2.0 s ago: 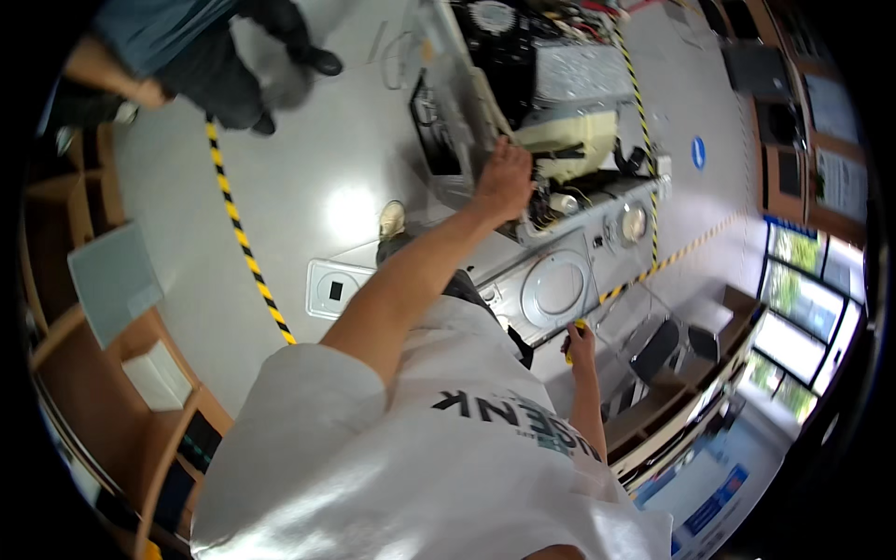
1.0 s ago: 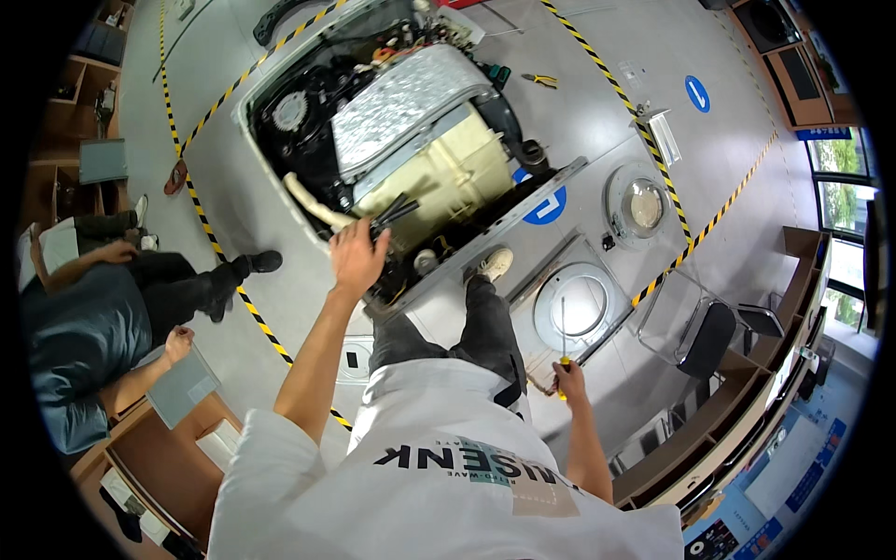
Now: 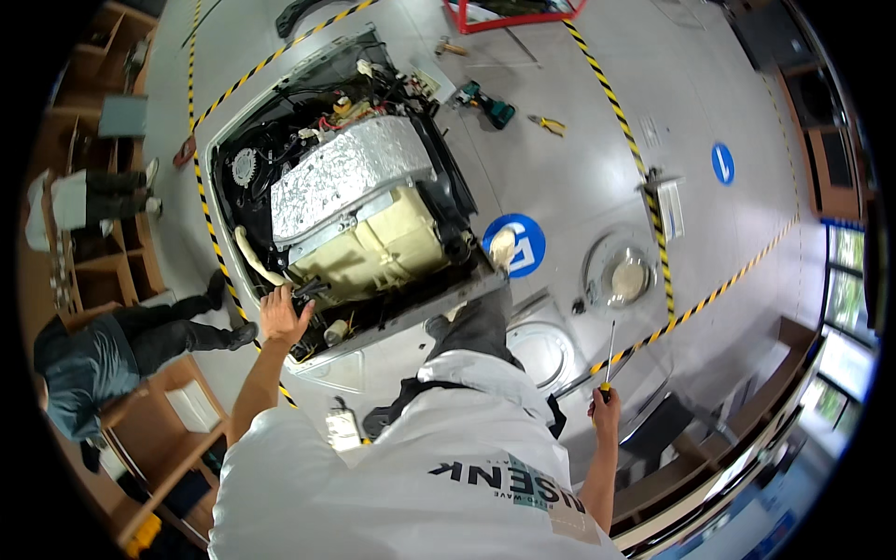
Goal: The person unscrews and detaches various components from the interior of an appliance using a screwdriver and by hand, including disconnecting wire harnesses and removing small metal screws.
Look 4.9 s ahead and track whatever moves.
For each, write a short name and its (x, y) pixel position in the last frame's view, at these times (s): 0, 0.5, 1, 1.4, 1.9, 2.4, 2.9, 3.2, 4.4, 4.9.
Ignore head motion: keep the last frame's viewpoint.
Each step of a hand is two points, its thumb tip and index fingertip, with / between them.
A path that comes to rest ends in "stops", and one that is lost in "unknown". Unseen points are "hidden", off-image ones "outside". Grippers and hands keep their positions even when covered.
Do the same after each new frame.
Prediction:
yellow and black screwdriver: (606, 381) (674, 284) (665, 143) (622, 100) (516, 68) (429, 127) (431, 119) (429, 110) (407, 96) (389, 91)
left hand: (310, 302)/(289, 287) (301, 295)/(275, 277) (392, 189)/(405, 210) (395, 183)/(414, 202) (410, 183)/(431, 199) (429, 191)/(444, 199) (437, 182)/(446, 189) (433, 170)/(444, 177) (294, 280)/(296, 280) (292, 282)/(290, 289)
right hand: (595, 390)/(596, 392) (667, 296)/(669, 297) (672, 160)/(675, 162) (634, 114)/(637, 113) (526, 85)/(530, 71) (440, 133)/(430, 124) (442, 127)/(436, 122) (442, 122)/(437, 116) (423, 109)/(412, 105) (410, 106)/(399, 101)

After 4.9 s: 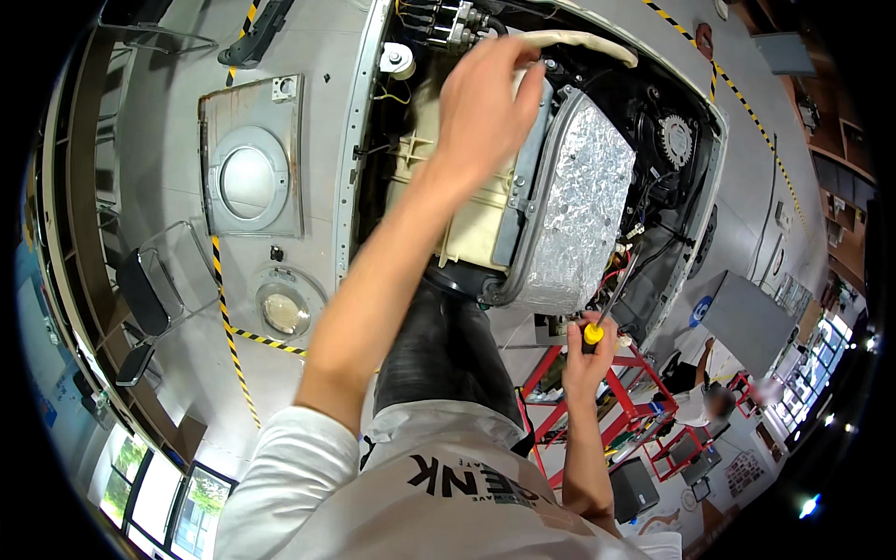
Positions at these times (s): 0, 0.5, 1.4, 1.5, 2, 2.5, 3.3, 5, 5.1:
yellow and black screwdriver: (596, 328) (603, 302) (616, 326) (618, 334) (642, 366) (688, 352) (743, 291) (702, 402) (691, 408)
left hand: (538, 71)/(530, 55) (508, 244)/(500, 244) (503, 203)/(499, 204) (505, 200)/(500, 199) (488, 193)/(486, 190) (515, 181)/(497, 142) unknown
right hand: (569, 328)/(582, 323) (577, 302)/(604, 280) (591, 320)/(614, 298) (591, 328)/(609, 311) (621, 374)/(643, 359) (675, 371)/(689, 358) (741, 318)/(752, 310) (736, 432)/(738, 412) (705, 442)/(702, 428)

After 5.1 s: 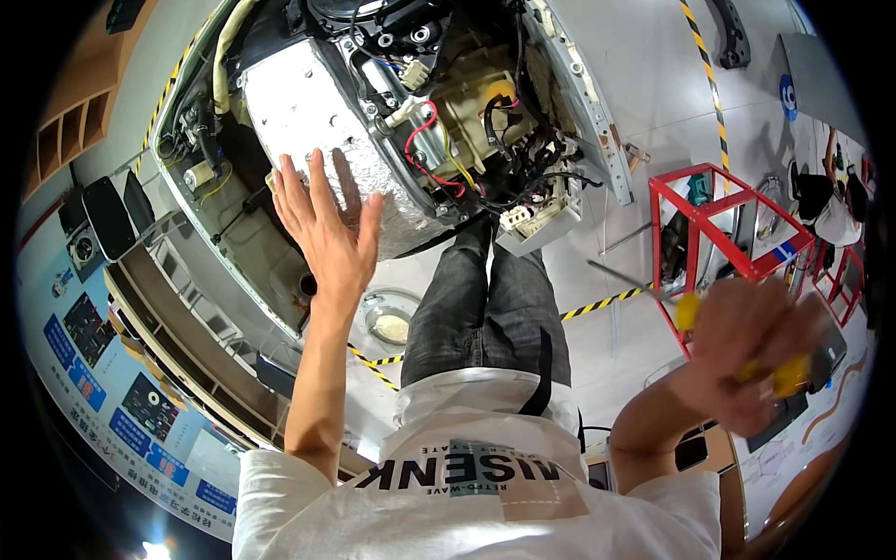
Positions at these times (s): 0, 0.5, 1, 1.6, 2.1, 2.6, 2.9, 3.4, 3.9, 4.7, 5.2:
yellow and black screwdriver: (689, 312) (486, 242) (474, 235) (482, 252) (466, 231) (462, 232) (465, 233) (466, 234) (469, 244) (508, 247) (498, 231)
left hand: (372, 194)/(314, 153) (335, 255)/(325, 243) (326, 261)/(335, 239) (324, 264)/(340, 241) (328, 266)/(344, 243) (331, 267)/(341, 243) (330, 268)/(341, 244) (330, 270)/(341, 246) (331, 274)/(331, 252) (347, 261)/(356, 261) (347, 261)/(348, 249)
right hand: (741, 417)/(745, 360) (468, 237)/(478, 226) (456, 226)/(461, 218) (454, 237)/(472, 216) (427, 224)/(432, 208) (428, 222)/(433, 210) (426, 218)/(432, 210) (425, 224)/(431, 213) (430, 235)/(436, 212) (477, 234)/(488, 219) (470, 219)/(472, 213)

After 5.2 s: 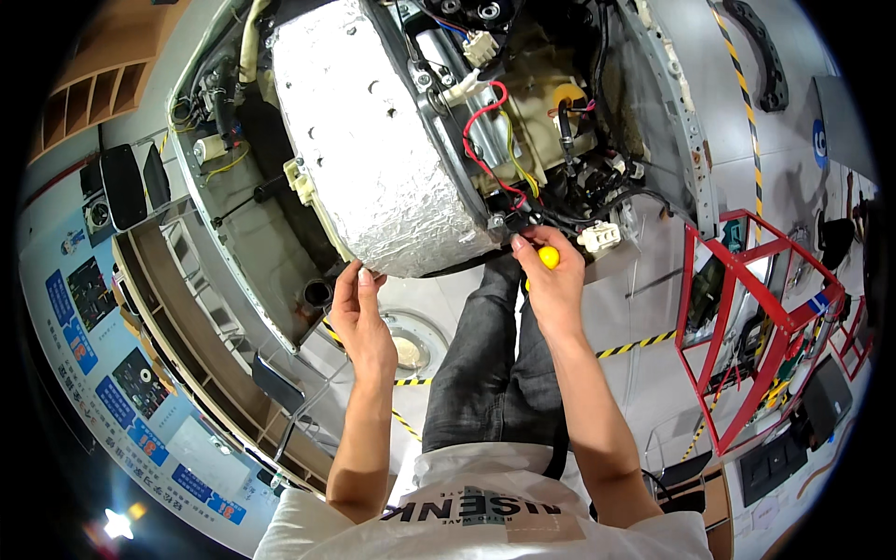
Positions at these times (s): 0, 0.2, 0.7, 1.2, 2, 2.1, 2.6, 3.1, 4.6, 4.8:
yellow and black screwdriver: (546, 259) (544, 257) (546, 265) (553, 248) (556, 250) (557, 248) (556, 256) (559, 275) (571, 291) (567, 292)
left hand: (364, 272)/(367, 259) (365, 268)/(366, 256) (370, 268)/(373, 258) (376, 271)/(380, 261) (382, 274)/(385, 263) (383, 275)/(385, 264) (351, 181)/(338, 166) (427, 66)/(412, 82) (432, 71)/(422, 50) (423, 62)/(395, 35)
right hand: (515, 241)/(518, 235) (513, 239)/(516, 237) (508, 232)/(521, 206) (520, 209)/(524, 215) (529, 211)/(528, 221) (528, 212)/(530, 222) (524, 220)/(525, 223) (522, 246)/(526, 243) (535, 269)/(541, 268) (529, 273)/(538, 270)

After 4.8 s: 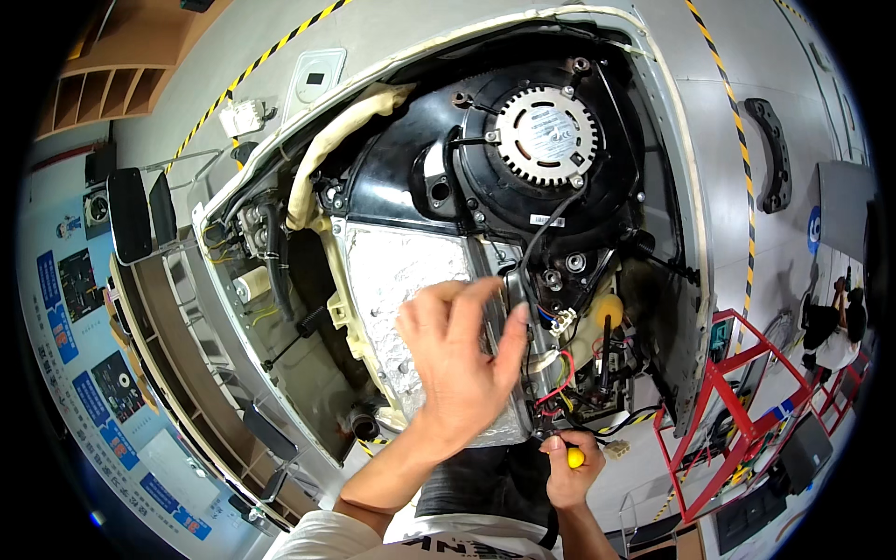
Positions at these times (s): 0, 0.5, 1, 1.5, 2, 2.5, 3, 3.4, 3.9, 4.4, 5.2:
yellow and black screwdriver: (574, 456) (572, 458) (569, 456) (566, 454) (566, 446) (567, 449) (576, 453) (571, 471) (485, 555) (408, 556) (409, 524)
left hand: (511, 314)/(490, 281) (500, 281)/(474, 239) (500, 273)/(470, 232) (465, 349)/(422, 297) (487, 370)/(449, 317) (431, 390)/(399, 352) (408, 421)/(407, 401) (442, 419)/(433, 400) (456, 416)/(451, 391) (460, 409)/(466, 392) (485, 420)/(490, 402)
right hand: (548, 441)/(555, 438) (544, 442)/(551, 439) (539, 442)/(545, 434) (538, 439)/(550, 423) (543, 428)/(551, 415) (544, 429)/(555, 412) (551, 437)/(554, 433) (552, 456)/(554, 450) outside outside outside

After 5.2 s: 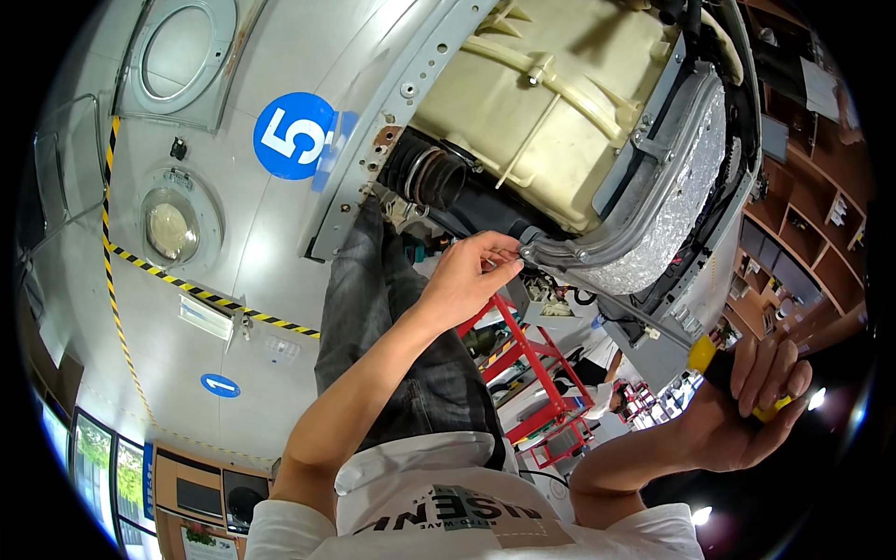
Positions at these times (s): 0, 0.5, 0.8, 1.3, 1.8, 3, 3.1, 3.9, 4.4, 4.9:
yellow and black screwdriver: (700, 354) (660, 323) (659, 316) (659, 310) (659, 307) (779, 237) (776, 231) (795, 274) (790, 242) (785, 238)
left hand: (519, 268)/(516, 250) (517, 271)/(517, 260) (514, 272)/(515, 260) (512, 272)/(514, 261) (507, 271)/(510, 256) (499, 264)/(499, 247) (498, 263)/(497, 247) (518, 267)/(512, 240) (561, 292)/(558, 242) (572, 293)/(566, 250)
right hand: (805, 407)/(791, 396) (771, 362)/(754, 342) (769, 355)/(751, 335) (772, 346)/(753, 326) (765, 354)/(742, 327) (854, 305)/(852, 278) (853, 298)/(851, 270) (861, 349)/(859, 328) unknown

